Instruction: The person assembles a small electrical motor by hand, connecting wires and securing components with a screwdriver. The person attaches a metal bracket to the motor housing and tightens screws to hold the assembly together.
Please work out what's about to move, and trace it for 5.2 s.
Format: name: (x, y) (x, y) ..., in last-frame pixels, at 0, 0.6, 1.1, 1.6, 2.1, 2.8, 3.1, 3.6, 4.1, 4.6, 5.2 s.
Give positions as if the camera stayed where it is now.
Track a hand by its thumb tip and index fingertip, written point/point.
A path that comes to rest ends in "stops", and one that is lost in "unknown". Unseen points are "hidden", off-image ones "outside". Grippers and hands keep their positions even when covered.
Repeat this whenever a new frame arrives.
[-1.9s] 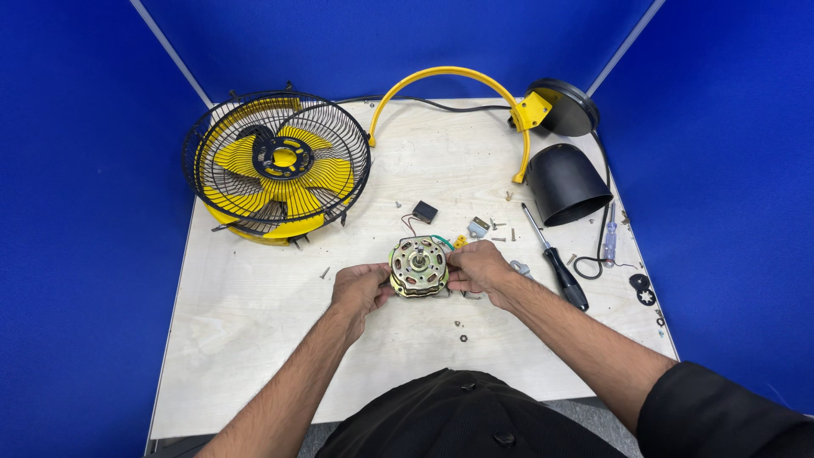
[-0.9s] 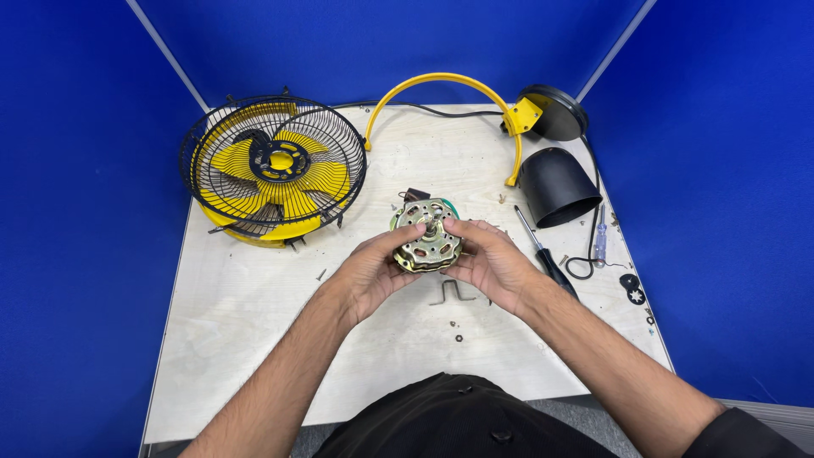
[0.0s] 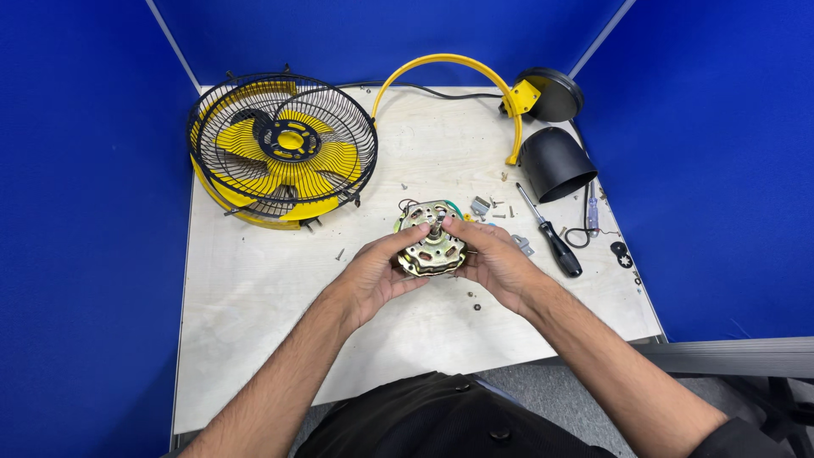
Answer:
metal fan motor with wires: (431, 239) (408, 235) (408, 249) (406, 256) (403, 265) (413, 262) (410, 261) stops
small metal screw: (468, 218) (468, 218) (468, 218) (497, 243) (509, 230) (493, 251) (463, 252) (452, 255) (454, 259) hidden hidden
left hand: (421, 226)/(430, 242) (404, 221)/(409, 236) (425, 258)/(386, 234) (423, 283)/(384, 241) (424, 288)/(375, 242) (422, 290)/(408, 241) (424, 291)/(407, 239) (424, 287)/(411, 240) (420, 291)/(412, 243) (417, 296)/(413, 247) (416, 297)/(415, 246)
right hand: (450, 220)/(434, 237) (513, 226)/(509, 229) (494, 247)/(499, 247) (474, 262)/(478, 248) (492, 239)/(494, 233) (453, 255)/(450, 253) (431, 260)/(430, 256) (430, 264)/(426, 265) (428, 266)/(431, 262) (428, 274)/(433, 272) (428, 271)/(427, 272)

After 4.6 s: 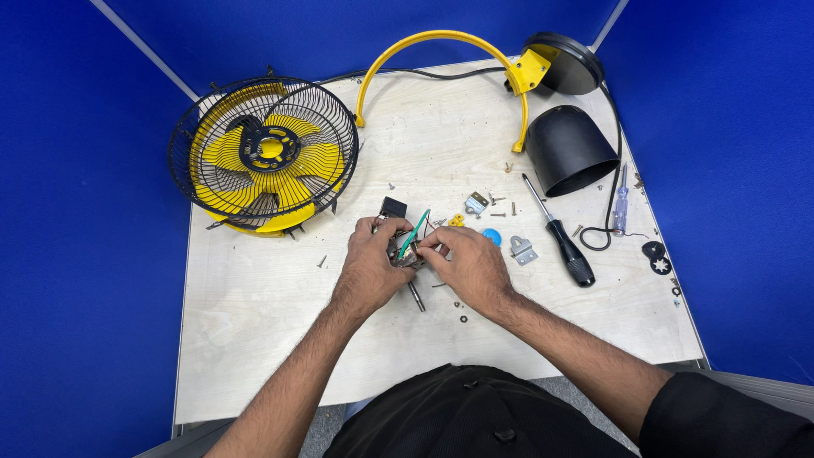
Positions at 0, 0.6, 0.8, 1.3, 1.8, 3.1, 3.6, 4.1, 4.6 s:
left hand: (413, 278)/(406, 229) (413, 280)/(408, 228) (413, 279)/(408, 230) (427, 254)/(407, 224) (424, 252)/(405, 226) (415, 261)/(404, 231) (416, 262)/(402, 221) (417, 259)/(414, 252) (413, 263)/(402, 223)
right hand: (423, 256)/(429, 253) (423, 252)/(422, 253) (424, 255)/(425, 252) (425, 250)/(435, 256) (503, 255)/(510, 243) (486, 239)/(485, 233) (436, 229)/(430, 228) (421, 228)/(414, 226) (422, 233)/(418, 230)

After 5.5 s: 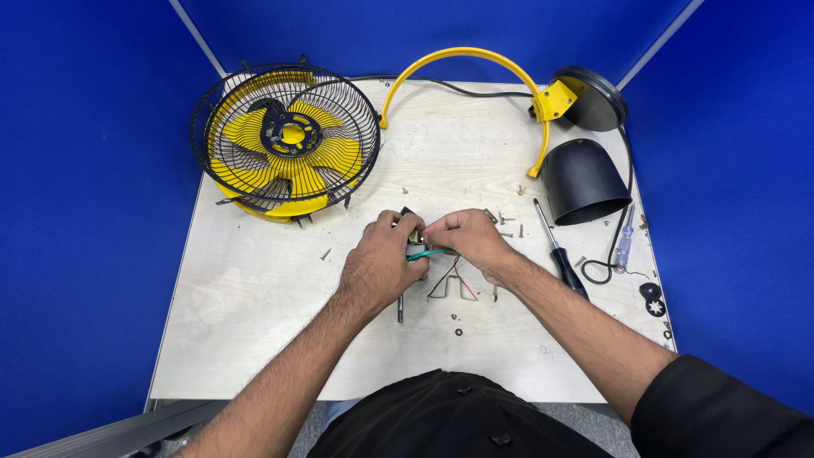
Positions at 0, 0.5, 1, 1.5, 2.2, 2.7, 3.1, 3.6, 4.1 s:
metal fan motor with wires: (412, 244) (414, 246) (416, 253) (416, 253) (410, 256) (407, 229) stops
black-handled screwdriver: (560, 256) (560, 256) (560, 256) (561, 260) (511, 262) (470, 282) stops
left hand: (422, 269)/(415, 228) (423, 268)/(419, 242) (422, 271)/(418, 244) (423, 270)/(416, 246) (419, 279)/(408, 236) (420, 252)/(399, 210) (420, 249)/(400, 209) (426, 249)/(401, 217) (425, 245)/(398, 216)
right hand: (427, 238)/(425, 238) (435, 240)/(440, 225) (540, 249)/(542, 238) (548, 280)/(569, 249) (508, 271)/(509, 248) (466, 283)/(464, 268) (463, 286)/(461, 269) (465, 279)/(454, 270) (466, 280)/(455, 274)

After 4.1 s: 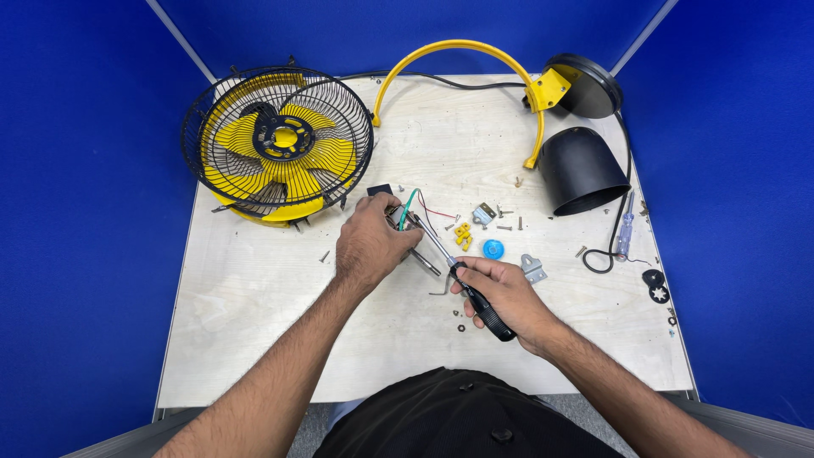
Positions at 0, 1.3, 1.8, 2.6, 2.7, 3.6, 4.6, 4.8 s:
left hand: (420, 238)/(391, 210) (416, 227)/(396, 214) (414, 225)/(396, 212) (412, 224)/(396, 212) (412, 224)/(396, 213) (414, 252)/(397, 212) stops
right hand: (464, 271)/(452, 266) (465, 287)/(461, 272) (464, 292)/(463, 269) (470, 279)/(451, 281) (467, 281)/(454, 277) (466, 289)/(468, 283) (464, 282)/(470, 298) (458, 290)/(472, 284)

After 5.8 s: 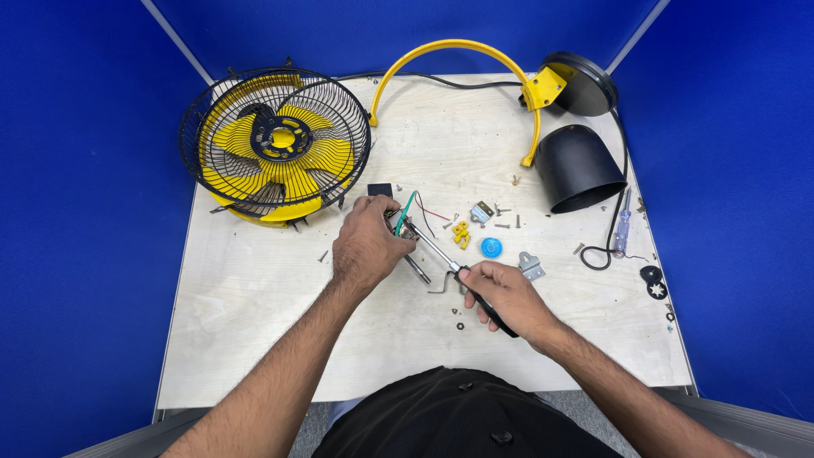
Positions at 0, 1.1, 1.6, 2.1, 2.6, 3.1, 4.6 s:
right hand: (462, 275)/(466, 293) (460, 270)/(451, 289) (457, 280)/(462, 283) (458, 277)/(464, 286) (463, 269)/(456, 289) (455, 285)/(465, 277) (461, 271)/(455, 288)

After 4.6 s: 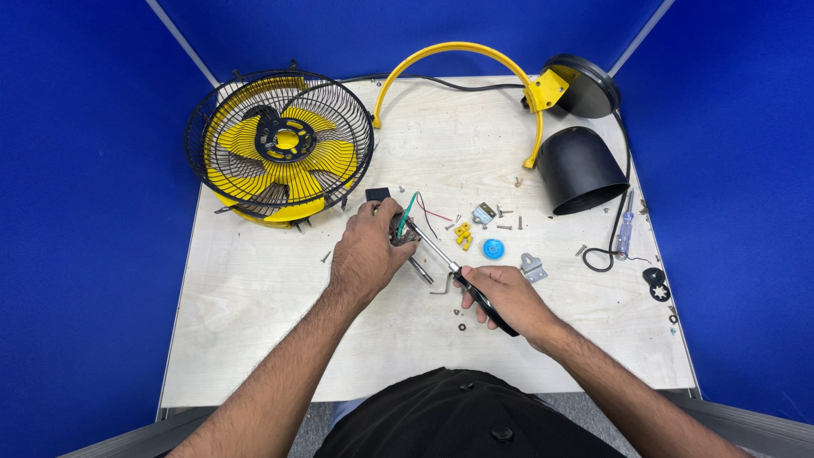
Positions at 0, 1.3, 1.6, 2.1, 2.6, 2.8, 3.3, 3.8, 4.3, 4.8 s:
right hand: (464, 272)/(458, 290) (462, 276)/(465, 286) (460, 282)/(469, 284) (464, 267)/(456, 290) (453, 286)/(465, 282) (465, 265)/(456, 290) (454, 286)/(464, 281) (456, 280)/(465, 287) (464, 269)/(461, 293) (463, 269)/(464, 294)

